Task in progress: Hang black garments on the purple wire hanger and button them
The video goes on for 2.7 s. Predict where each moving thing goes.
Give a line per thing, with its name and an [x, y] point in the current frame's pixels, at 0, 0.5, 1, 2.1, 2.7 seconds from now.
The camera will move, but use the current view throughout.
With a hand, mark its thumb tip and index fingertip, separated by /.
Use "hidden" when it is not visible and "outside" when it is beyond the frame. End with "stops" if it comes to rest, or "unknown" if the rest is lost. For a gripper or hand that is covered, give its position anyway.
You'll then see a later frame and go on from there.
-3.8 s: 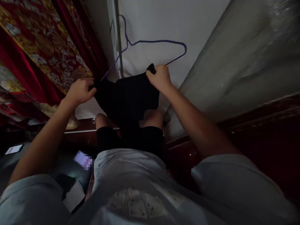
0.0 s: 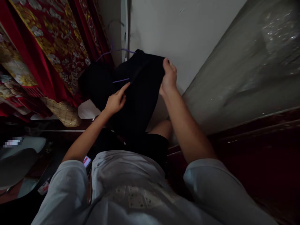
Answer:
left hand: [125, 98]/[129, 83] [118, 99]/[118, 89] [125, 114]/[120, 109] [129, 119]/[130, 119] [125, 96]/[127, 93]

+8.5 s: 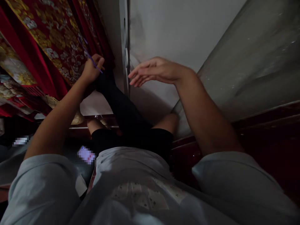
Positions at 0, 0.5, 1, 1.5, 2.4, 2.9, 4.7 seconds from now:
black short-sleeved garment: [120, 105] [109, 112] [129, 89] [134, 92] [132, 98] [134, 94] [136, 94]
purple wire hanger: [95, 64] [113, 69] [138, 49] stops
left hand: [106, 57]/[104, 61] [127, 68]/[130, 54] [119, 89]/[127, 77] [131, 111]/[133, 110] [130, 115]/[131, 114] [130, 80]/[131, 71] [109, 102]/[111, 109]
right hand: [135, 72]/[131, 79] [130, 85]/[133, 67] [145, 64]/[155, 42] [132, 98]/[134, 100] [132, 87]/[133, 92] [130, 57]/[132, 66] [138, 101]/[139, 107]

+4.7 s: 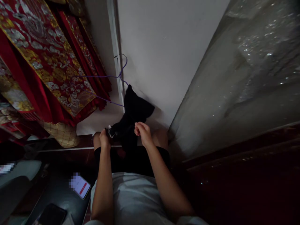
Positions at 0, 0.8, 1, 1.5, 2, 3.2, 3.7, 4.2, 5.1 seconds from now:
black short-sleeved garment: [133, 116] [136, 131] [131, 125] [136, 124] [131, 121] [136, 114] [136, 111] [131, 114] [95, 144]
purple wire hanger: [117, 84] [117, 84] [117, 84] [117, 84] [117, 84] [117, 84] [117, 84] [117, 84] [93, 100]
left hand: [107, 124]/[109, 130] [127, 133]/[126, 137] [118, 134]/[116, 138] [109, 122]/[107, 125] unknown
right hand: [135, 123]/[136, 128] [130, 109]/[126, 106] [131, 100]/[131, 103] [147, 98]/[152, 101] [150, 98]/[155, 101] [159, 88]/[161, 81] unknown

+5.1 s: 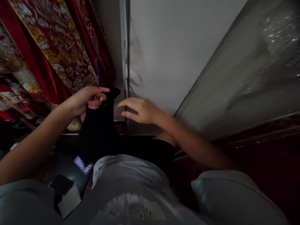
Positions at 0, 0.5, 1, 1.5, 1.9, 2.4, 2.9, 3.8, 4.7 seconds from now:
black short-sleeved garment: [98, 125] [109, 118] [123, 100] [127, 106] [127, 103] [128, 105] [132, 104] [131, 106] [129, 103]
purple wire hanger: [99, 81] [100, 80] [118, 68] [127, 71] stops
left hand: [105, 86]/[108, 92] [104, 77]/[105, 89] [103, 81]/[105, 75] [127, 104]/[133, 93] [125, 103]/[123, 98] [122, 114]/[119, 114] [131, 121]/[131, 118] [130, 121]/[132, 120] [129, 118]/[131, 119]
right hand: [123, 112]/[116, 106] [131, 99]/[127, 79] [137, 81]/[131, 61] [146, 87]/[145, 68] [134, 110]/[130, 95] [131, 115]/[131, 114] [131, 120]/[131, 116] [130, 119]/[132, 120] unknown

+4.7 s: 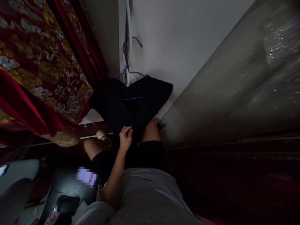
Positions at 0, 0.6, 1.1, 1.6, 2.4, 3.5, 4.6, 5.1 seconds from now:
black short-sleeved garment: [129, 111] [127, 111] [131, 111] [133, 114] [138, 112] [142, 111] [143, 130] [132, 128]
left hand: [132, 128]/[133, 128] [132, 129]/[134, 129] [134, 131]/[135, 132] [137, 136]/[138, 137] [148, 127]/[150, 125] [107, 131]/[109, 132] [140, 136]/[140, 136] [110, 131]/[109, 131]

